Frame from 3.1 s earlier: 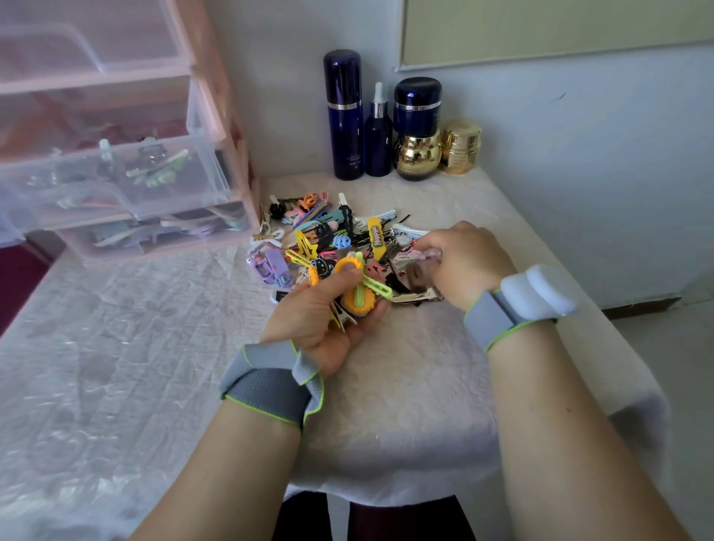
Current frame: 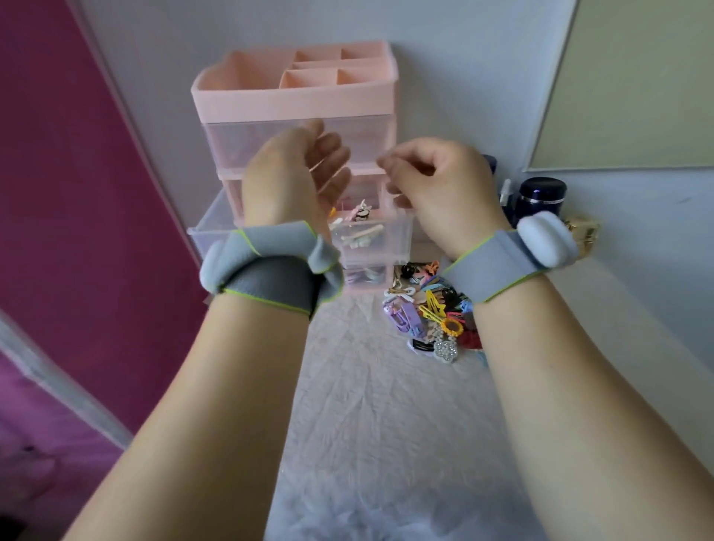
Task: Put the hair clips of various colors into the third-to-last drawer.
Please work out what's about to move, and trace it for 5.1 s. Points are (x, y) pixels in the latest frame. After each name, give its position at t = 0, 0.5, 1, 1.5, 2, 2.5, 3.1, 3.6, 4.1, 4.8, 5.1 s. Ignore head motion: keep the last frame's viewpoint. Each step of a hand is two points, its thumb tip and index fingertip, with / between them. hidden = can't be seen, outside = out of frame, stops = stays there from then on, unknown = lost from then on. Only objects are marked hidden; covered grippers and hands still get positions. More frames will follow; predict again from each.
yellow hair clip with orange ring: (443, 316) (443, 316) (443, 316) (445, 312) (446, 309) (474, 312) (477, 324) (452, 317) (414, 313) (426, 314) (407, 310)
pale blue and white long hair clip: hidden hidden (539, 309) (539, 309) (539, 309) (528, 306) (553, 325) (478, 336) (438, 330) (450, 332) (438, 333)
white hair clip with blue flowers: hidden hidden hidden hidden hidden hidden hidden hidden hidden (475, 292) (433, 315)
left hand: (314, 129)/(327, 123) (456, 306)/(465, 311) (481, 337)/(490, 328) (457, 334)/(465, 316) (428, 308)/(445, 294) (461, 319)/(473, 306) (481, 320)/(495, 317) (477, 314)/(486, 312) (443, 313)/(446, 305) (451, 313)/(461, 309) (441, 307)/(450, 305)
right hand: (382, 155)/(372, 164) (490, 302)/(487, 308) (557, 329)/(549, 323) (541, 338)/(536, 335) (534, 326)/(531, 328) (547, 311)/(528, 293) (561, 329)/(556, 323) (485, 316)/(475, 320) (517, 285)/(501, 279) (479, 297)/(483, 293) (447, 292)/(443, 301)

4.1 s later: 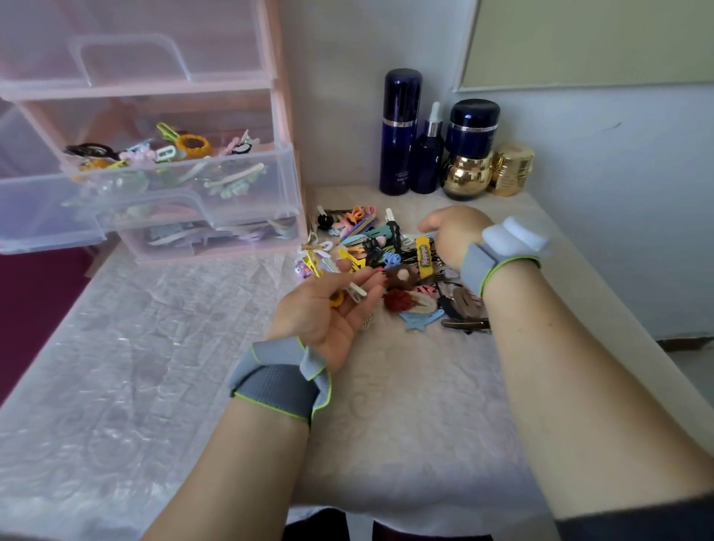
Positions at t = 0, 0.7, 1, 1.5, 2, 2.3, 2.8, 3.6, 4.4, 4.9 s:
pile of assorted hair clips: (388, 262) (388, 262) (388, 262) (388, 262) (353, 266) (362, 294) (377, 334) (375, 345) (378, 342) (385, 335)
yellow hair clip with orange ring: (320, 277) (332, 278) (308, 274) (255, 248) (263, 246) (260, 260) (223, 287) (222, 309) (267, 288) (264, 281)
pale blue and white long hair clip: (355, 291) (366, 294) (351, 296) (292, 285) (296, 281) (294, 298) (269, 320) (271, 344) (302, 333) (303, 325)
white hair clip with blue flowers: hidden (392, 245) (345, 276) (283, 255) (293, 258) (294, 271) (263, 294) (263, 320) (301, 304) (300, 297)
light blue oval hair clip: hidden hidden hidden hidden hidden hidden hidden (395, 350) (388, 399) (388, 399)
left hand: (359, 272)/(362, 261) (366, 272)/(377, 267) (353, 265)/(364, 262) (290, 240)/(298, 240) (293, 244)/(304, 245) (291, 257)/(303, 260) (260, 276)/(275, 278) (259, 301)/(277, 305) (298, 287)/(317, 294) (299, 282)/(314, 287)
right hand: (444, 230)/(430, 224) (398, 250)/(400, 245) (358, 248)/(354, 259) (352, 203)/(350, 201) (315, 221)/(315, 220) (314, 249)/(307, 245) (302, 313)/(289, 276) (394, 307)/(384, 290) (370, 336)/(368, 318) (407, 311)/(400, 294)

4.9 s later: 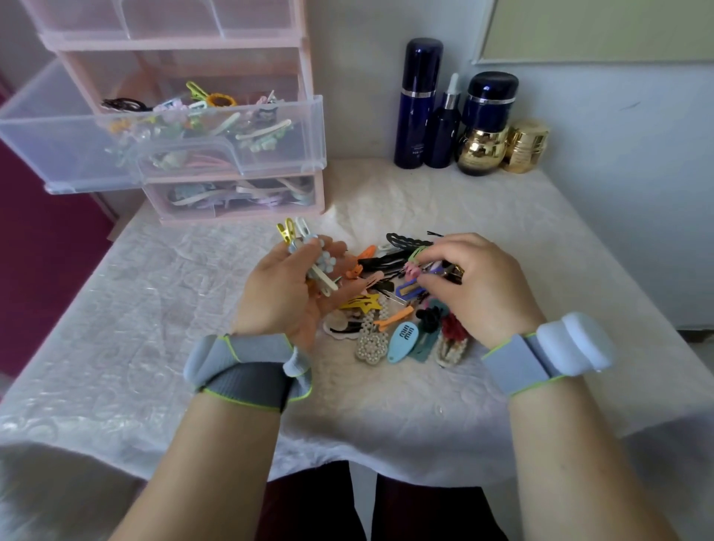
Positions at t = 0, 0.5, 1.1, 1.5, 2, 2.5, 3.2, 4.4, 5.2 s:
pile of assorted hair clips: (399, 288) (403, 285) (371, 284) (381, 281) (406, 272) (456, 285) stops
yellow hair clip with orange ring: (288, 233) (269, 236) (215, 243) (178, 273) (174, 253) (197, 245) (298, 256) (267, 239) (326, 241)
pale blue and white long hair clip: (321, 279) (303, 279) (257, 275) (221, 281) (222, 289) (242, 286) (333, 301) (306, 279) (358, 287)
white hair clip with blue flowers: (319, 252) (299, 251) (250, 242) (205, 260) (207, 251) (229, 242) (322, 249) (291, 228) (350, 232)
red fruit hair clip: hidden hidden (319, 299) (319, 299) (351, 289) (360, 268) (341, 251) (312, 241) (365, 247)
left hand: (319, 237)/(334, 242) (298, 237)/(315, 240) (252, 234)/(258, 223) (208, 248)/(215, 245) (211, 248)/(217, 236) (237, 242)/(241, 234) (350, 258)/(351, 246) (316, 243)/(322, 241) (371, 245)/(379, 247)
right hand: (420, 271)/(414, 255) (435, 270)/(427, 249) (398, 255)/(385, 246) (333, 272)/(319, 261) (326, 289)/(320, 272) (342, 272)/(337, 244) (349, 247)/(330, 230) (397, 241)/(374, 240) (385, 236)/(392, 238)

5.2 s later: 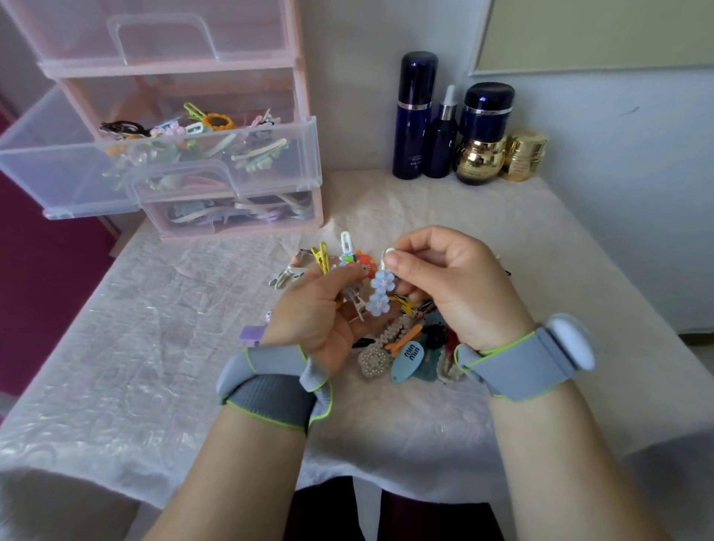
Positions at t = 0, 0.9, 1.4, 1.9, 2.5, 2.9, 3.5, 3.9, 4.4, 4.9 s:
yellow hair clip with orange ring: (322, 259) (356, 243) (355, 242) (350, 244) (343, 246) (340, 247) (340, 245) (338, 246) (331, 247) (290, 254)
white hair clip with blue flowers: (347, 249) (379, 238) (376, 241) (372, 238) (364, 237) (361, 239) (360, 236) (360, 236) (353, 236) (313, 241)
red fruit hair clip: (363, 263) (403, 256) (402, 255) (401, 254) (392, 252) (389, 253) (388, 250) (388, 249) (381, 252) (342, 256)
white hair clip with blue flowers: (382, 287) (389, 277) (383, 278) (383, 275) (376, 288) (370, 287) (372, 285) (377, 280) (369, 279) (330, 281)
small pale pink hair clip: hidden hidden (428, 280) (447, 252) hidden hidden hidden (381, 260) (373, 259) hidden
long yellow rectangular hair clip: (482, 297) (482, 297) (482, 297) (482, 297) (482, 297) (482, 297) (488, 271) (500, 262) (490, 268) hidden
left hand: (368, 262)/(377, 264) (406, 252)/(412, 261) (402, 254)/(398, 262) (401, 249)/(405, 256) (392, 247)/(392, 252) (391, 250)/(389, 254) (388, 244)/(388, 250) (380, 239)/(387, 249) (371, 237)/(382, 255) (332, 241)/(344, 257)
right hand: (382, 253)/(388, 255) (495, 257)/(478, 252) (430, 269)/(429, 277) (445, 240)/(453, 258) (511, 255)/(498, 251) (497, 270)/(491, 275) (484, 268)/(485, 267) (494, 246)/(488, 244) (483, 249)/(480, 247) (406, 303)/(397, 291)

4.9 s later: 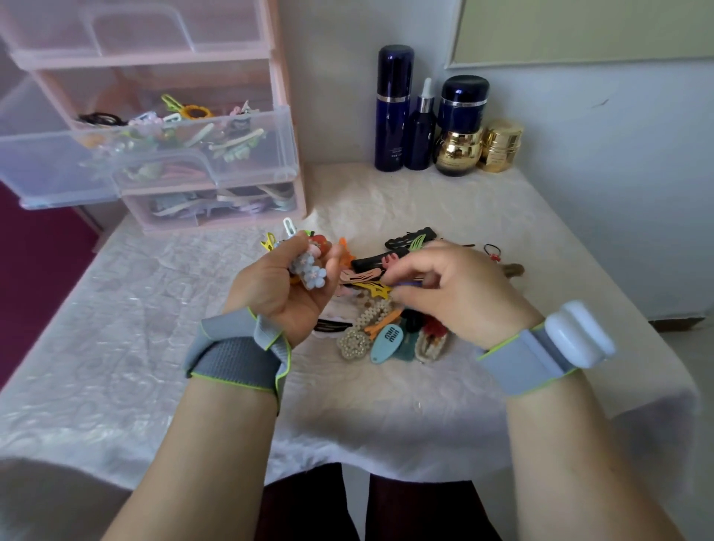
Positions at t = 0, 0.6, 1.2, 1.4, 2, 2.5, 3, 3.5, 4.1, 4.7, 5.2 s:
yellow hair clip with orange ring: (269, 242) (249, 252) (245, 253) (252, 251) (279, 221) outside outside hidden hidden hidden hidden
white hair clip with blue flowers: (291, 230) (271, 237) (268, 238) (275, 238) (307, 212) (231, 13) (214, 16) hidden hidden hidden hidden
red fruit hair clip: (319, 243) (301, 251) (299, 255) (305, 254) (334, 241) hidden hidden hidden hidden hidden hidden
white hair clip with blue flowers: (309, 269) (292, 279) (290, 285) (296, 285) (316, 282) hidden hidden hidden hidden hidden hidden
pearl hair clip: (361, 331) (391, 294) (390, 309) (398, 315) stops
purple hair clip with blue flower: (238, 320) (238, 320) (238, 320) (238, 320) (238, 320) (238, 320) (238, 320) (238, 320) (238, 320) (235, 306) (224, 267)
purple cartoon character hair clip: (256, 308) (256, 308) (256, 308) (256, 308) (256, 308) (256, 308) (256, 308) (256, 308) (256, 308) (256, 308) (276, 280)
left hand: (310, 229)/(322, 244) (291, 239)/(299, 254) (290, 241)/(295, 252) (299, 241)/(304, 251) (331, 225)/(330, 234) (256, 45)/(244, 30) (218, 46)/(207, 34) (212, 39)/(207, 15) (269, 285)/(274, 269) (264, 308)/(269, 266) (251, 266)/(251, 259)
right hand: (384, 289)/(375, 276) (405, 289)/(409, 288) (385, 287)/(403, 304) (395, 289)/(401, 296) (377, 227)/(366, 216) (264, 51)/(239, 14) (223, 59)/(206, 49) (256, 67)/(235, 57) (301, 201)/(283, 201) (288, 256)/(277, 255) (281, 283)/(271, 274)

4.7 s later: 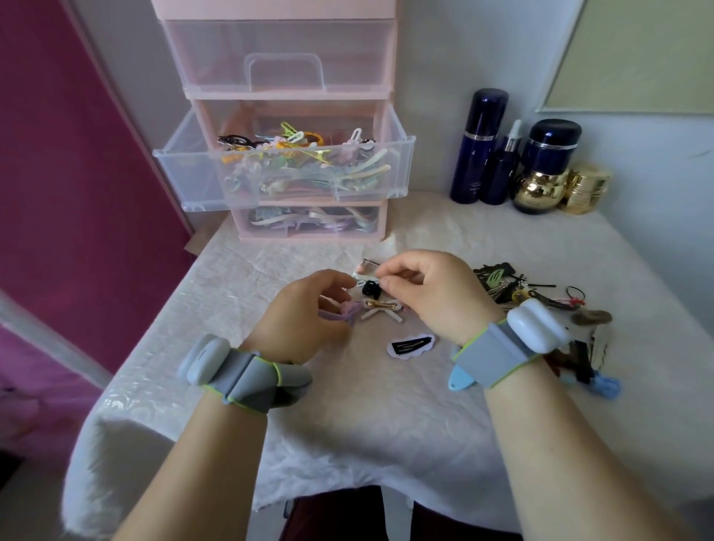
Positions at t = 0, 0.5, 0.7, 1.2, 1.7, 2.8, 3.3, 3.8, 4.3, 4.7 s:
purple hair clip with blue flower: (335, 315) (334, 278) (338, 274) (351, 262) (339, 260) (328, 270) (347, 259) (321, 105) hidden hidden
purple cartoon character hair clip: (349, 309) (364, 294) (376, 289) (378, 259) (366, 259) (353, 265) (375, 255) (354, 99) hidden hidden
white bow hair clip: (382, 309) (382, 309) (382, 309) (382, 309) (382, 309) (384, 312) (448, 232) (374, 103) (358, 141) (358, 141)
left hand: (350, 320)/(358, 281) (345, 280)/(348, 273) (333, 270)/(341, 265) (371, 269)/(373, 251) (351, 265)/(357, 247) (339, 273)/(347, 256) (356, 262)/(364, 246) (344, 111)/(339, 89) (338, 106)/(330, 95) (379, 237)/(386, 232)
right hand: (380, 274)/(370, 272) (369, 299)/(362, 289) (384, 290)/(380, 282) (402, 271)/(385, 260) (395, 351)/(392, 334) (389, 299)/(381, 293) (439, 240)/(431, 233) (384, 103)/(389, 103) (385, 99)/(379, 110) (415, 190)/(410, 194)

